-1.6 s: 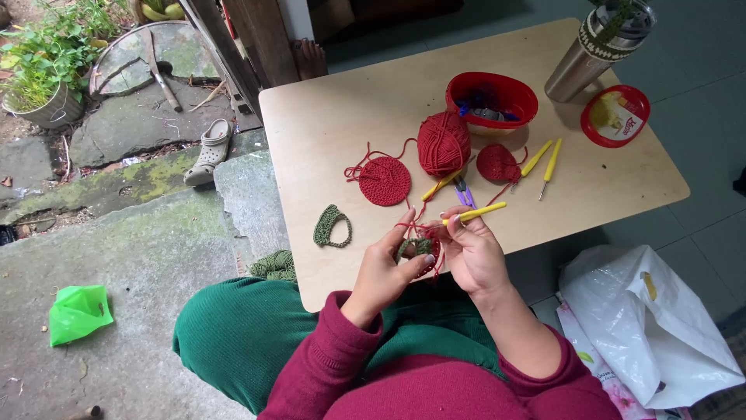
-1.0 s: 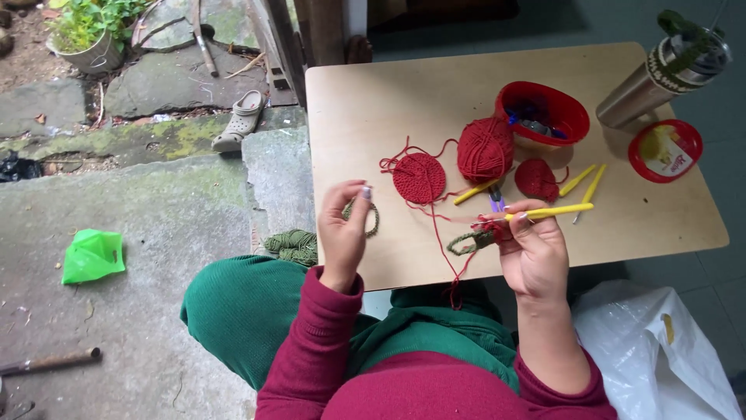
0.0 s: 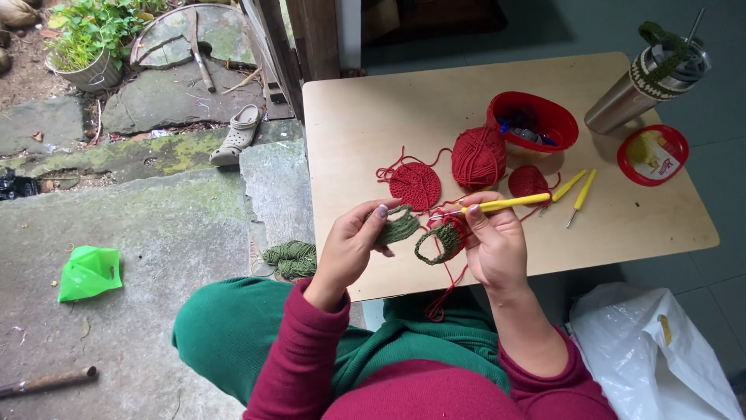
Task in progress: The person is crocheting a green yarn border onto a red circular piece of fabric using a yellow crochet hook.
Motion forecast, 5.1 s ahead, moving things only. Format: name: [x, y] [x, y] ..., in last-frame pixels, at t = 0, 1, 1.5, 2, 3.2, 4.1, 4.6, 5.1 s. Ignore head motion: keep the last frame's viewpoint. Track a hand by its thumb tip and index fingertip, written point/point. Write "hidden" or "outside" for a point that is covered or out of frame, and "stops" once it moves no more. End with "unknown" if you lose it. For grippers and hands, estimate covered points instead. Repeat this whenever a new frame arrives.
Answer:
yellow crochet hook: [499, 205] [474, 178] [460, 182] [455, 181] [467, 187] [469, 190] [473, 191] [478, 209]
red crochet circle with green trim: [450, 236] [408, 201] [409, 200] [401, 196] [414, 194] [415, 192] [413, 195] [416, 214]
green crocheted loop piece: [397, 226] [357, 180] [373, 184] [373, 201] [395, 197] [403, 199] [403, 199] [408, 207]
left hand: [384, 210]/[397, 201] [353, 180]/[360, 171] [375, 194]/[366, 177] [366, 199]/[368, 190] [384, 202]/[389, 193] [404, 214]/[375, 178] [401, 209]/[380, 174] [390, 206]/[407, 202]
right hand: [476, 203]/[470, 202] [455, 170]/[445, 166] [444, 173]/[436, 170] [443, 173]/[433, 171] [456, 175]/[447, 172] [460, 179]/[449, 177] [460, 181]/[450, 179] [463, 209]/[457, 200]

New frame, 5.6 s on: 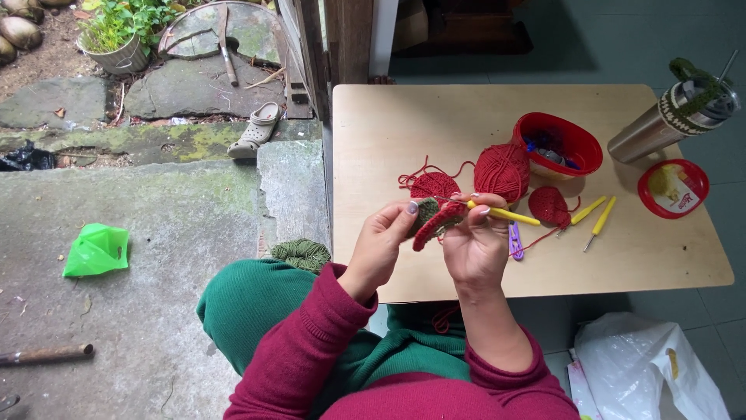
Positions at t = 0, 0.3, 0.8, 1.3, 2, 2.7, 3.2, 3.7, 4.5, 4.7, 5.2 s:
red crochet circle with green trim: [438, 222] [444, 232] [431, 240] [432, 239] [436, 224] [436, 223] [436, 223] [436, 224] [443, 215] stops
green crocheted loop piece: [423, 215] [416, 217] [406, 224] [405, 223] [421, 205] [423, 203] [423, 204] [424, 203] [414, 198] stops
left hand: [416, 202]/[426, 212] [406, 200]/[413, 209] [359, 192]/[413, 200] [361, 197]/[414, 203] [421, 212]/[410, 197] [419, 210]/[422, 221] [419, 210]/[421, 222] [418, 212]/[420, 223] [421, 210]/[417, 207] [422, 210]/[419, 206] [425, 212]/[423, 203]
right hand: [488, 209]/[481, 202] [489, 207]/[478, 201] [480, 222]/[472, 217] [478, 223]/[469, 217] [478, 202]/[468, 199] [478, 201]/[468, 198] [479, 201]/[469, 198] [479, 201]/[468, 198] [487, 202]/[477, 198] stops

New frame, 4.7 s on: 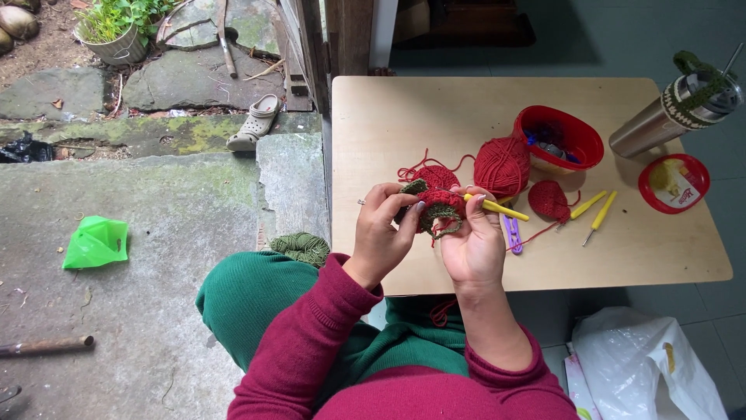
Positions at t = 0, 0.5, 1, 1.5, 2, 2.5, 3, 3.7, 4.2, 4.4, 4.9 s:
yellow crochet hook: [492, 205] [496, 209] [491, 210] [494, 214] [492, 215] [502, 224] [515, 212] [480, 195] [484, 207] [490, 210] [481, 223]
red crochet circle with green trim: [441, 208] [441, 205] [441, 205] [428, 227] [437, 212] [440, 227] [453, 212] [422, 203] [422, 213] [431, 219] [427, 227]
green crocheted loop piece: [411, 190] [414, 189] [421, 201] [411, 218] [421, 203] [423, 194] [427, 188] [381, 183] [394, 195] [400, 202] [411, 223]
left hand: [420, 203]/[417, 199] [423, 205]/[421, 196] [424, 212]/[431, 198] [418, 216]/[421, 217] [415, 215]/[425, 206] [405, 210]/[417, 189] [428, 208]/[414, 175] [393, 189]/[378, 179] [404, 199]/[387, 173] [409, 202]/[397, 187] [421, 216]/[420, 206]
right hand: [485, 196]/[475, 192] [487, 197]/[477, 193] [471, 199]/[468, 193] [462, 206]/[467, 200] [470, 212]/[473, 202] [483, 223]/[486, 215] [493, 204]/[496, 199] [459, 191]/[458, 184] [462, 201]/[463, 194] [470, 203]/[469, 197] [443, 208]/[453, 203]

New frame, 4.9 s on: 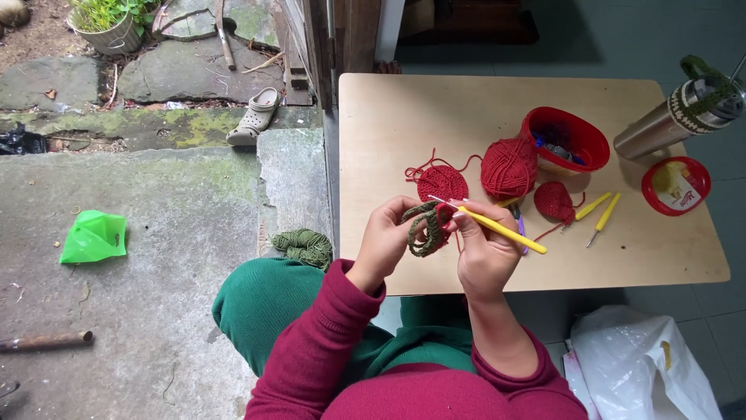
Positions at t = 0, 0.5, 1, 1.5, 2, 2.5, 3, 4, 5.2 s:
yellow crochet hook: [494, 226] [487, 235] [498, 234] [488, 217] [459, 212] [476, 219] [483, 202] [485, 235] [518, 230]
red crochet circle with green trim: [438, 229] [436, 230] [446, 223] [455, 222] [452, 227] [427, 222] [452, 204] [435, 227] [467, 226]
green crocheted loop piece: [421, 224] [420, 230] [435, 228] [439, 230] [437, 234] [418, 225] [402, 236] [419, 243] [444, 257]
left hand: [430, 217]/[429, 207] [425, 208]/[429, 205] [432, 228]/[433, 213] [434, 227]/[435, 215] [441, 234]/[435, 210] [414, 220]/[418, 199] [403, 234]/[406, 215] [426, 239]/[429, 228] [455, 255]/[456, 244]
right hand: [456, 211]/[466, 206] [457, 221]/[465, 215] [475, 228]/[482, 219] [481, 219]/[477, 211] [466, 206]/[458, 201] [462, 213]/[460, 206] [490, 200]/[483, 195] [460, 226]/[468, 219] [505, 227]/[501, 219]

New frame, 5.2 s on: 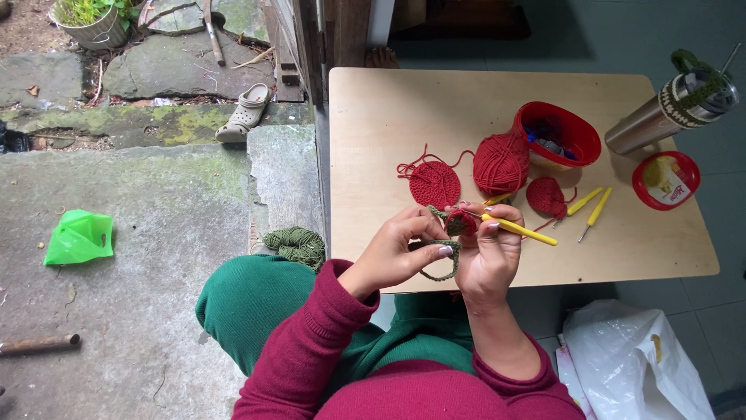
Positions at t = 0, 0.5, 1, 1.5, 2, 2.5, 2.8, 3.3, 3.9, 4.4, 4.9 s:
yellow crochet hook: [511, 226] [527, 229] [513, 228] [495, 237] [506, 237] [500, 239] [501, 242] [497, 247] [501, 245] [505, 238] [501, 239]
red crochet circle with green trim: [459, 223] [473, 238] [467, 249] [451, 257] [458, 255] [452, 252] [451, 253] [449, 258] [458, 261] [458, 247] [455, 247]
green crocheted loop piece: [436, 254] [420, 261] [409, 248] [408, 248] [418, 269] [414, 269] [415, 260] [412, 264] [414, 266] [379, 254] [407, 273]
left hand: [448, 252]/[448, 241] [425, 257]/[429, 249] [414, 239]/[416, 235] [409, 238]/[411, 233] [423, 266]/[426, 257] [423, 268]/[424, 259] [423, 258]/[423, 249] [415, 257]/[418, 250] [416, 263]/[417, 256] [399, 215]/[411, 216] [415, 241]/[437, 247]
right hand: [498, 223]/[494, 215] [505, 225]/[503, 220] [496, 231]/[491, 228] [464, 239]/[468, 232] [474, 238]/[474, 232] [466, 237]/[465, 231] [463, 237]/[463, 231] [465, 254]/[466, 246] [483, 256]/[483, 245] [482, 232]/[480, 227] [476, 235]/[472, 228]

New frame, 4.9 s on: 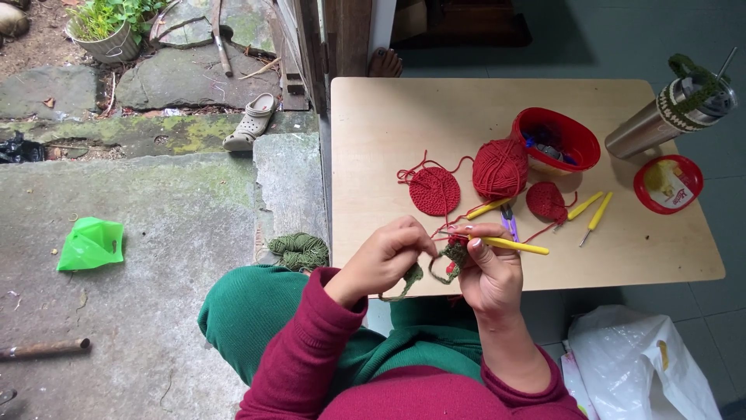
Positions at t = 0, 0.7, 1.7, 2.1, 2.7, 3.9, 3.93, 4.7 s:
yellow crochet hook: [501, 243] [485, 303] [503, 263] [505, 263] [498, 262] [509, 257] stops
red crochet circle with green trim: [456, 251] [452, 268] [455, 266] [450, 261] [456, 258] [418, 297] [418, 297] [422, 289]
green crocheted loop piece: [408, 276] [438, 306] [415, 290] [416, 295] [416, 302] [381, 305] [381, 305] [389, 304]
left hand: [415, 245]/[437, 250] [450, 252]/[443, 203] [441, 263]/[442, 228] [421, 247]/[447, 232] [449, 263]/[441, 211] [420, 285]/[446, 237] stops
right hand: [477, 239]/[473, 232] [449, 254]/[457, 263] [471, 257]/[473, 252] [469, 256]/[470, 251] [471, 262]/[469, 251] [477, 268]/[471, 265] [477, 269]/[471, 266] [477, 261]/[473, 259]

